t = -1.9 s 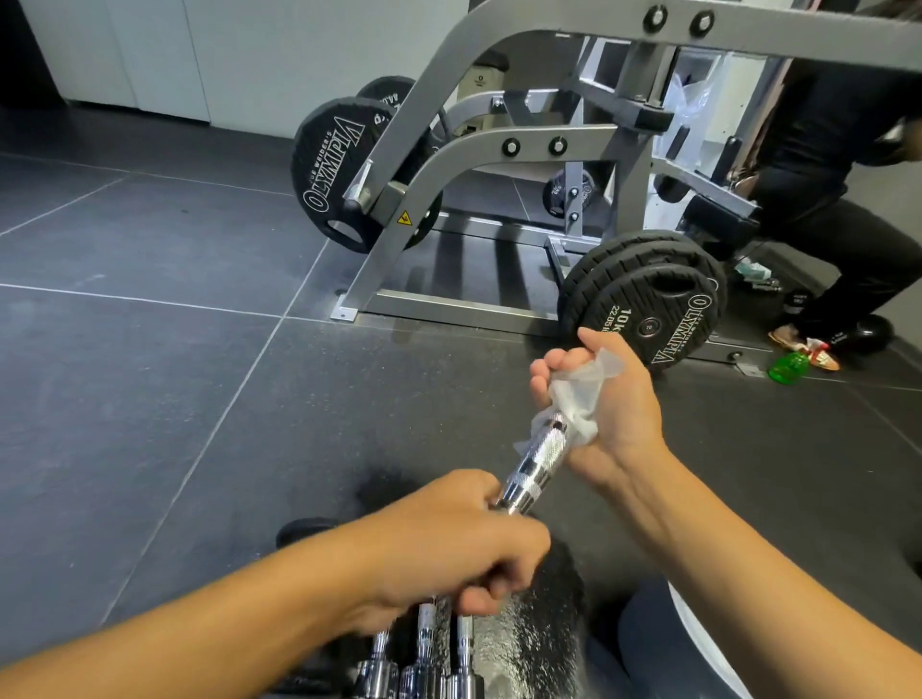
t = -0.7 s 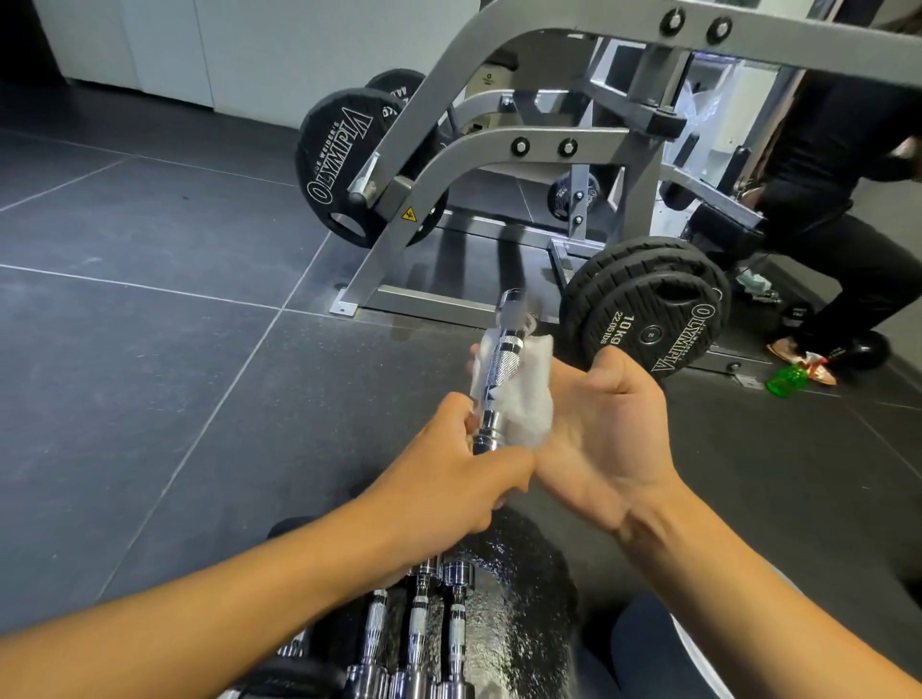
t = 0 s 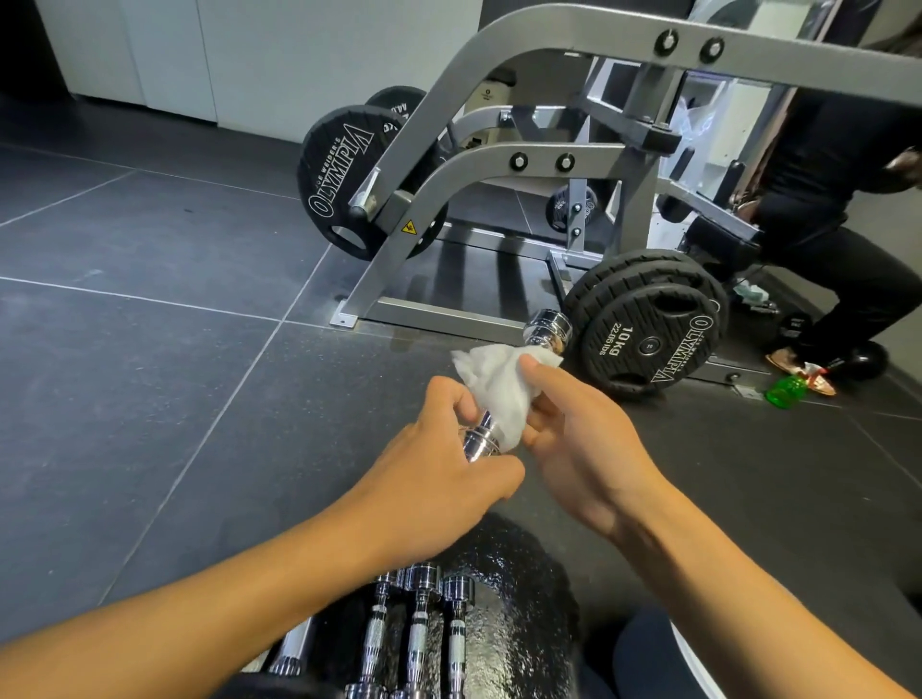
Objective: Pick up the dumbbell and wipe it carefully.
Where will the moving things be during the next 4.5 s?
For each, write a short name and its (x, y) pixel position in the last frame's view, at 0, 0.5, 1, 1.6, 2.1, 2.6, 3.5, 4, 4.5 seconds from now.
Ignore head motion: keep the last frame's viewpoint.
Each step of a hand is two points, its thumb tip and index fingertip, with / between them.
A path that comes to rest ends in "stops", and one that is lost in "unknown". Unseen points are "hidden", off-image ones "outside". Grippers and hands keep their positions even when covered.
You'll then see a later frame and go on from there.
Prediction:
small chrome dumbbell: (513, 389) (548, 402) (554, 417) (557, 431) (558, 438) (531, 450) (463, 512) (426, 448) (482, 435)
white wet wipe: (501, 383) (551, 392) (558, 420) (545, 436) (558, 424) (511, 422) (466, 492) (501, 424) (519, 394)
left hand: (509, 480)/(477, 423) (519, 489)/(517, 470) (524, 506)/(500, 433) (496, 483)/(526, 405) (519, 521)/(511, 438) (518, 589)/(494, 415) (438, 564)/(444, 564) (426, 489)/(444, 496) (462, 485)/(463, 490)
right hand: (520, 366)/(490, 366) (546, 327)/(541, 370) (531, 344)/(559, 402) (525, 369)/(550, 415) (546, 349)/(567, 389) (494, 409)/(506, 409) (475, 511)/(465, 482) (535, 409)/(514, 403) (561, 379)/(518, 378)

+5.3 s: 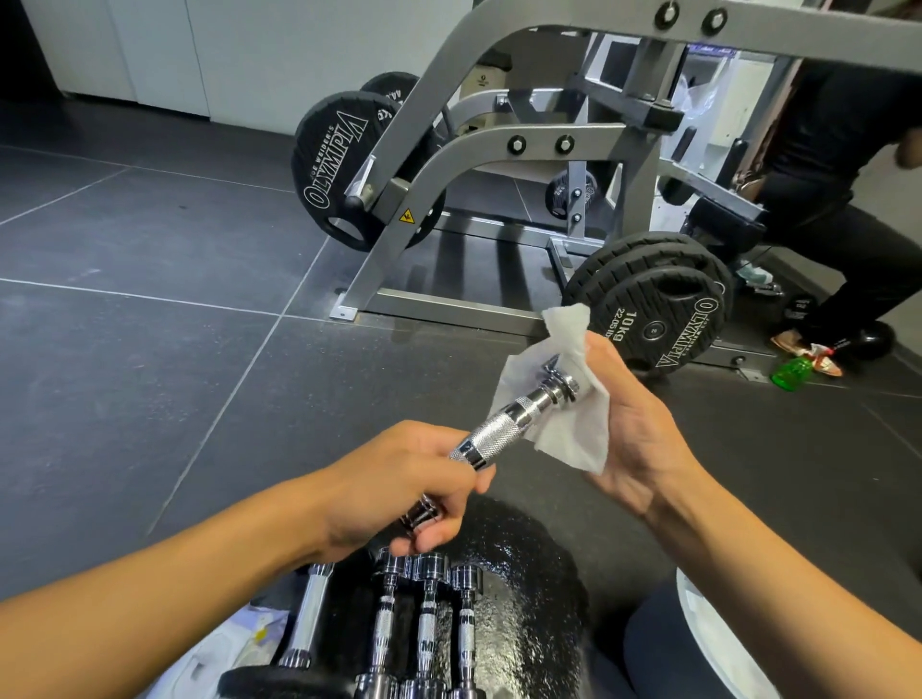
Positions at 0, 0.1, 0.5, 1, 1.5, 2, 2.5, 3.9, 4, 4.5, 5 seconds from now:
small chrome dumbbell: (493, 435) (502, 440) (526, 439) (528, 457) (523, 451) (492, 420) (498, 443) (498, 417) (492, 411) (517, 433) (531, 406)
white wet wipe: (562, 395) (562, 389) (587, 359) (639, 379) (536, 386) (538, 353) (531, 408) (507, 366) (499, 369) (531, 390) (544, 383)
left hand: (464, 507)/(487, 495) (472, 511)/(498, 501) (502, 500)/(508, 497) (495, 549)/(542, 569) (495, 500)/(472, 502) (466, 501)/(491, 503) (482, 510)/(474, 514) (498, 474)/(496, 480) (494, 469)/(494, 468) (530, 530)/(510, 530) (506, 484)/(474, 402)
right hand: (564, 340)/(538, 336) (555, 348)/(534, 342) (579, 321)/(597, 352) (600, 299)/(623, 368) (547, 358)/(545, 382) (562, 336)/(547, 314) (527, 364)/(535, 389) (569, 334)/(497, 334) (561, 330)/(487, 338) (508, 342)/(503, 379) (545, 308)/(523, 351)

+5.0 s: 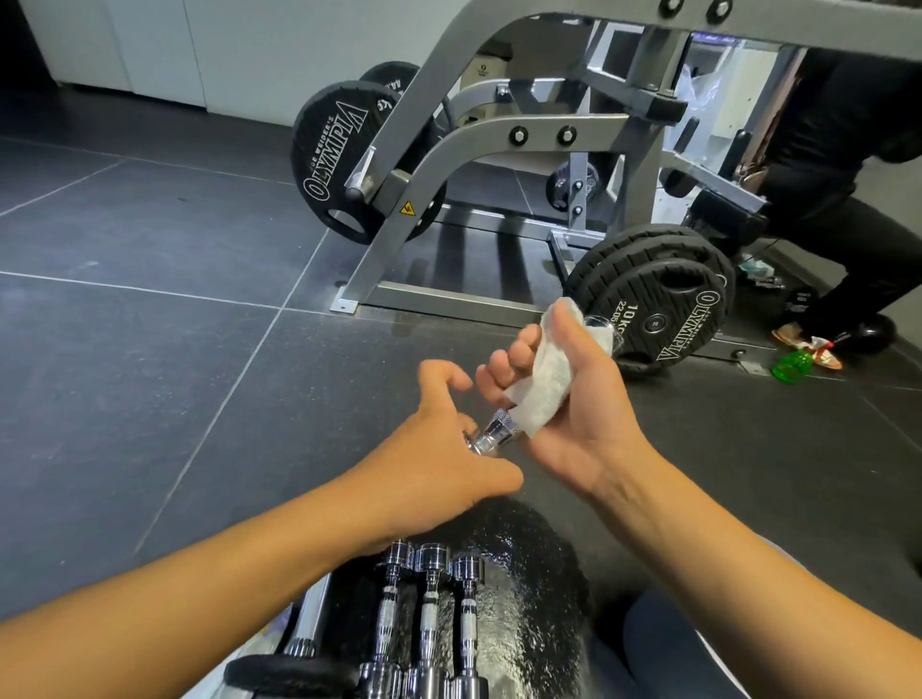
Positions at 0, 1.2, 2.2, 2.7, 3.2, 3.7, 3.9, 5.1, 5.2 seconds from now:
small chrome dumbbell: (536, 398) (508, 470) (508, 473) (486, 413) (503, 453) (480, 383) (474, 373) (505, 393) (509, 380)
white wet wipe: (549, 375) (512, 528) (479, 439) (503, 412) (514, 477) (526, 385) (544, 372) (612, 337) (605, 337)
left hand: (511, 475)/(478, 395) (516, 436)/(523, 349) (458, 368)/(468, 337) (408, 357)/(420, 376) (435, 346)/(460, 313) (391, 312)/(396, 319) (373, 308)/(382, 313) (422, 383)/(415, 396) (419, 336)/(410, 358)
right hand: (550, 300)/(528, 343) (467, 462)/(487, 482) (444, 455)/(485, 473) (485, 414)/(524, 419) (514, 523)/(557, 540) (509, 415)/(542, 406) (514, 409)/(525, 408) (596, 324)/(589, 358) (586, 330)/(582, 366)

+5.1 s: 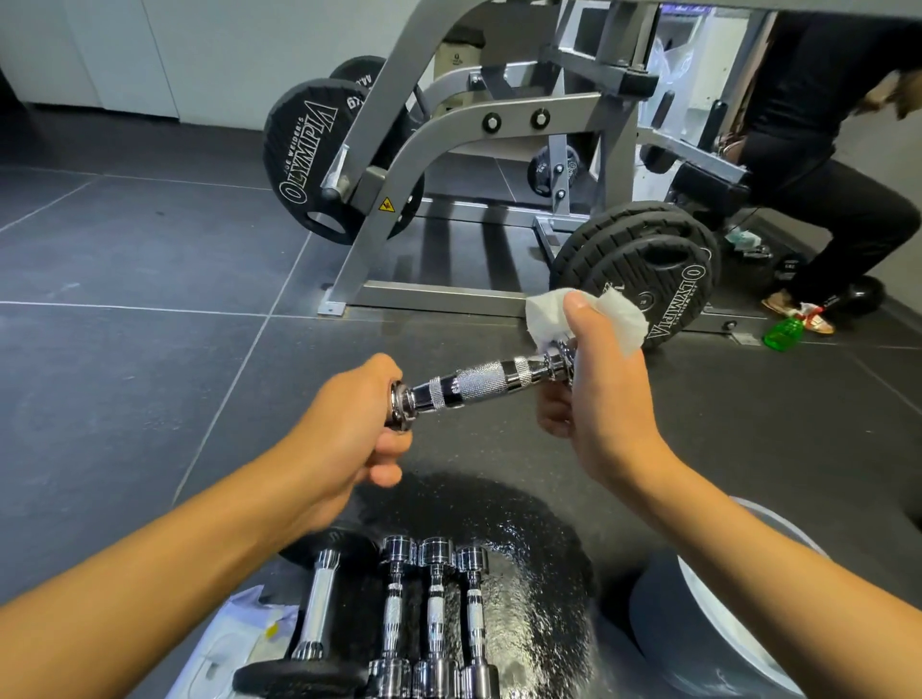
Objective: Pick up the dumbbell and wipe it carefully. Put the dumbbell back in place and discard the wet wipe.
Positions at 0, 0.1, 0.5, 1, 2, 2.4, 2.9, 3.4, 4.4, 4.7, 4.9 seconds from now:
small chrome dumbbell: (481, 382) (485, 369) (493, 385) (480, 400) (480, 455) (485, 492) (522, 601) (511, 616) (505, 624) stops
white wet wipe: (583, 317) (578, 318) (549, 348) (576, 338) (515, 421) (498, 472) (532, 584) (511, 595) (488, 522) (476, 488) (492, 496)
left hand: (398, 379)/(391, 393) (390, 332)/(383, 355) (455, 354)/(426, 312) (411, 409)/(406, 417) (430, 339)/(426, 355) (477, 365)/(445, 395) (446, 471)/(418, 495) (431, 501)/(414, 517) (450, 513)/(437, 518) (464, 478)/(453, 479) (475, 468)/(488, 467)
right hand: (567, 306)/(563, 341) (559, 313)/(558, 349) (533, 365)/(559, 386) (553, 331)/(532, 351) (474, 417)/(463, 467) (452, 459)/(453, 465) (507, 573)/(507, 579) (497, 597)/(513, 603) (493, 498)/(469, 502) (496, 480)/(484, 464) (511, 488)/(516, 476)

